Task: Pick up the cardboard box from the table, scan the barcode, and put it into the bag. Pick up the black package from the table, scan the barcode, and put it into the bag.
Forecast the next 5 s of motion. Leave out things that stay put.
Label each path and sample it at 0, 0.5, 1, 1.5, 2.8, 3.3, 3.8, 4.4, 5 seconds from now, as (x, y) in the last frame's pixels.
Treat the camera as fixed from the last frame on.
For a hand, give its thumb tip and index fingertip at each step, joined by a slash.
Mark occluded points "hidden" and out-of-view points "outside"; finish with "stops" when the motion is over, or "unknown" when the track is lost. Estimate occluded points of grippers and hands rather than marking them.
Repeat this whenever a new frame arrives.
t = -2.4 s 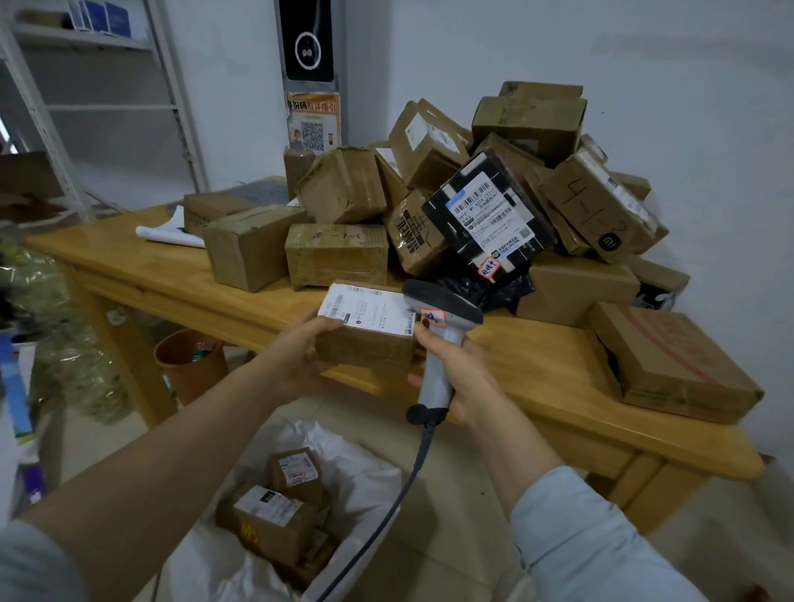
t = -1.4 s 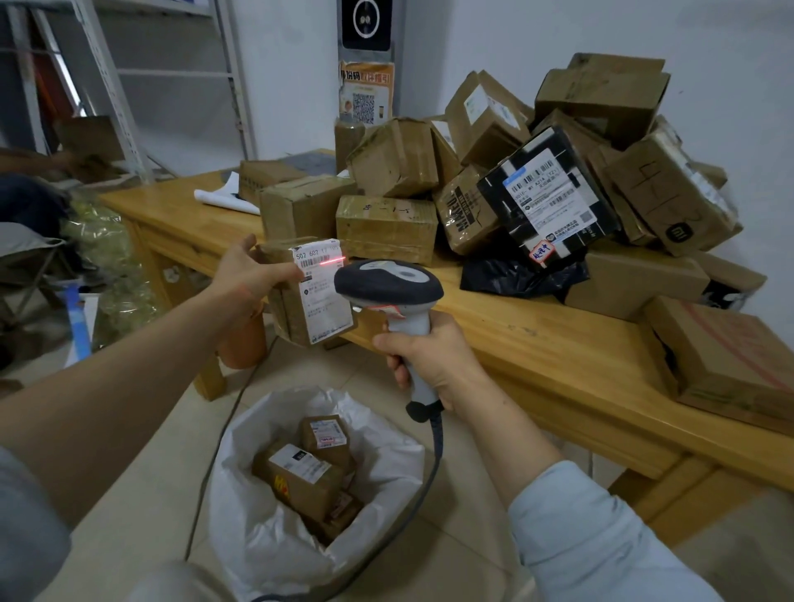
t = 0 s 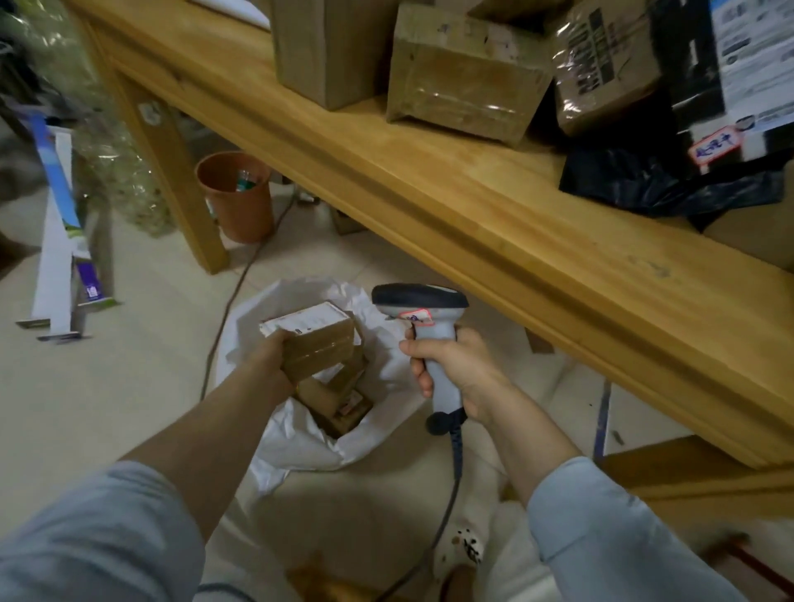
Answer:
gray handheld barcode scanner: (433, 335) (429, 333) (599, 300) outside outside (667, 278) (617, 307) (514, 374) (444, 375)
small cardboard box with white label: (311, 340) (331, 302) stops
black package with white label: (738, 74) (738, 74) (738, 74) (763, 44) (704, 92) (450, 110) (386, 132) (332, 225) (323, 323)
left hand: (305, 336)/(311, 347) (308, 327)/(303, 328) (416, 199)/(387, 168) outside (787, 48)/outside outside outside (319, 156)/(259, 166) (326, 335)/(272, 288)
right hand: (399, 348)/(406, 350) (395, 346)/(399, 346) (540, 292)/(548, 310) outside outside (602, 292)/(645, 287) (550, 324)/(603, 314) (461, 395)/(483, 410) (421, 382)/(420, 385)

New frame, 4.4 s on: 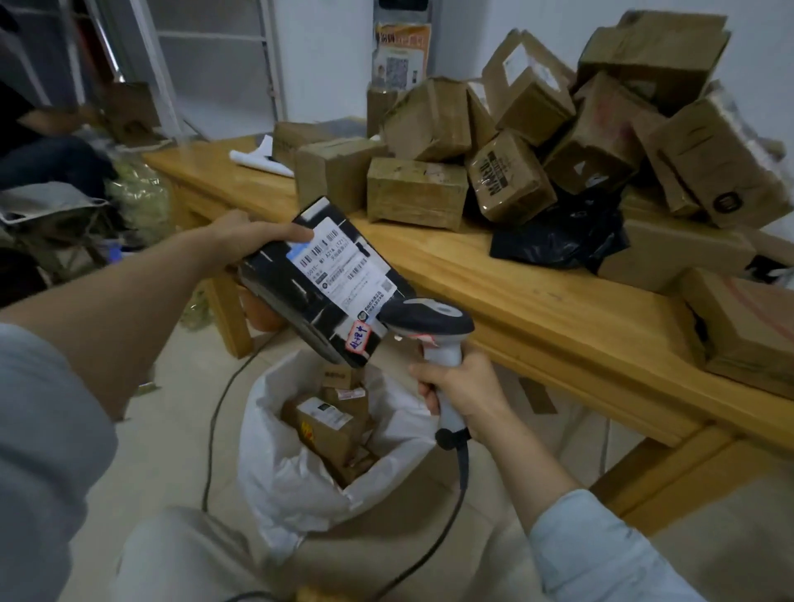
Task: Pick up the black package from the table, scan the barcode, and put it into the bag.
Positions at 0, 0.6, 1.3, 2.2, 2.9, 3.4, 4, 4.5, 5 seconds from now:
gray handheld barcode scanner: (439, 351) (427, 404) (417, 443) (427, 426) (408, 416) (407, 414) (398, 363) (396, 372) (386, 380)
black package with white label: (330, 282) (330, 376) (368, 394) (381, 393) (344, 435) stops
white woven bag: (333, 444) (333, 444) (333, 444) (333, 444) (333, 444) (352, 431) (311, 386) (302, 407) (298, 427)
left hand: (318, 237)/(287, 248) (331, 376)/(291, 345) (365, 397)/(335, 364) (378, 408)/(353, 369) (290, 397)/(282, 380) (263, 381)/(257, 369) (213, 340)/(210, 342) (197, 387)/(200, 389) (196, 435)/(197, 438)
right hand: (410, 370)/(421, 374) (409, 412)/(407, 413) (412, 443)/(407, 444) (408, 426)/(415, 428) (391, 419)/(403, 413) (390, 420)/(404, 417) (378, 367)/(399, 361) (379, 374)/(398, 374) (370, 386)/(389, 386)

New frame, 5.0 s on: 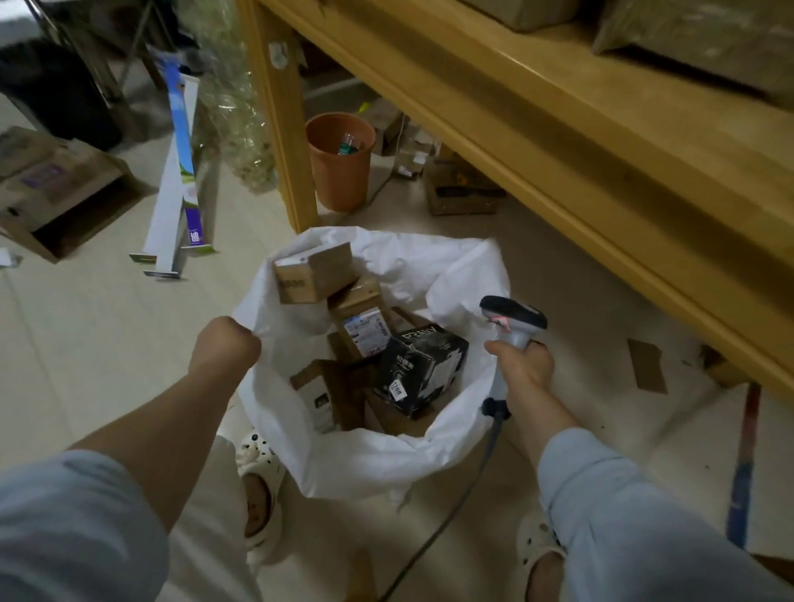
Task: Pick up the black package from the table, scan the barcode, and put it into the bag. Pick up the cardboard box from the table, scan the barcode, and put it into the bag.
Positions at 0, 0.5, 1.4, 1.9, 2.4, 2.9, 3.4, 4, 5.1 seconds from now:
gray handheld barcode scanner: (511, 339) (523, 366) (519, 374) (639, 408) hidden hidden hidden hidden hidden
flat cardboard box with red print: hidden hidden hidden outside outside outside outside outside (733, 3)
white woven bag: (372, 362) (386, 345) (388, 365) (441, 488) stops
left hand: (245, 351)/(247, 355) (238, 335)/(245, 343) (294, 339)/(268, 312) (506, 335)/(531, 250) outside unknown
right hand: (488, 343)/(510, 345) (495, 372)/(518, 371) (492, 376)/(509, 376) (595, 403)/(595, 424) unknown

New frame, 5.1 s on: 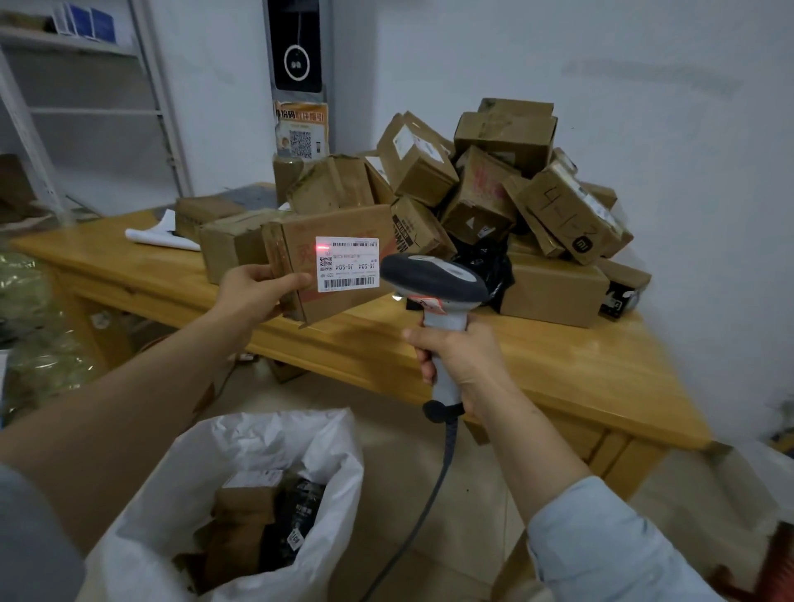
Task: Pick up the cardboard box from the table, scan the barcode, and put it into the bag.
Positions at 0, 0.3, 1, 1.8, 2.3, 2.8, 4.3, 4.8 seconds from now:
gray handheld barcode scanner: (442, 319) (438, 328) (429, 336) (407, 338) (310, 428) (309, 430) (314, 275) (386, 284)
flat cardboard box with red print: (333, 262) (332, 261) (323, 259) (306, 262) (186, 449) (235, 509) (221, 554) (221, 554)
cardboard box marked 2-1-4: (233, 243) (233, 243) (233, 243) (233, 243) (233, 243) (233, 243) (230, 236) (271, 236)
left hand: (309, 274)/(296, 269) (307, 272)/(294, 267) (297, 271)/(282, 266) (272, 275)/(254, 275) (167, 447)/(154, 462) (205, 457)/(208, 470) (230, 241)/(162, 227) (278, 301)/(213, 243)
right hand: (402, 331)/(417, 331) (400, 343)/(413, 342) (392, 353)/(407, 353) (366, 355)/(383, 356) (274, 450)/(286, 450) (281, 448)/(291, 447) (286, 272)/(293, 281) (359, 271)/(361, 277)

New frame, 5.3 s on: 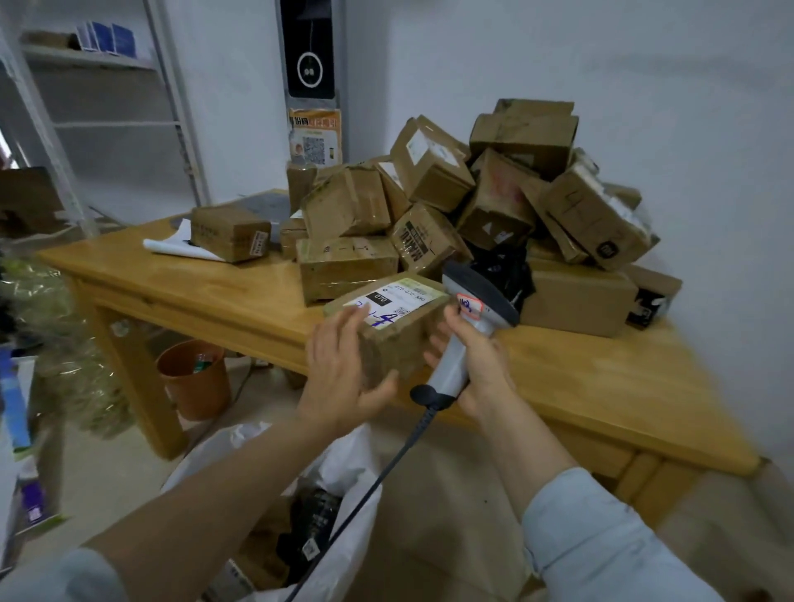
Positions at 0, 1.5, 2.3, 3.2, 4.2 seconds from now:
gray handheld barcode scanner: (465, 329) (350, 382) (329, 386) (356, 459) (427, 314)
cardboard box marked 2-1-4: (388, 321) (246, 340) (233, 351) (269, 488) (309, 525)
left hand: (395, 364)/(360, 302) (242, 406)/(233, 380) (226, 416)/(214, 393) (252, 493)/(237, 506) (320, 287)/(291, 274)
right hand: (438, 310)/(444, 315) (308, 388)/(324, 404) (286, 393)/(302, 409) (326, 454)/(331, 473) (397, 294)/(399, 311)

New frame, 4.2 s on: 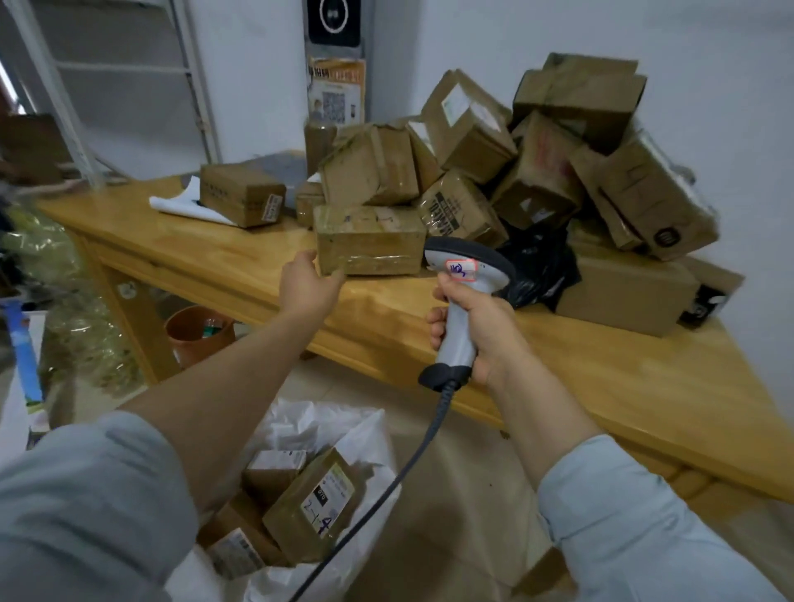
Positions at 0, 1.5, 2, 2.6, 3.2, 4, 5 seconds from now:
gray handheld barcode scanner: (464, 300) (486, 311) (484, 331) (475, 337) (451, 349) (383, 341) (364, 350)
cardboard box wrapped in yellowish tape: (370, 240) (371, 271) (362, 283) (345, 287) (339, 292) (236, 269) (209, 276)
left hand: (340, 260)/(307, 244) (344, 235)/(341, 228) (348, 281)/(320, 240) (325, 281)/(300, 288) (353, 318)/(316, 291) (284, 337)/(234, 297) (262, 337)/(209, 304)
right hand: (430, 276)/(431, 295) (454, 285)/(452, 301) (452, 304)/(447, 319) (443, 309)/(438, 325) (423, 318)/(413, 336) (342, 304)/(348, 336) (315, 320)/(323, 345)

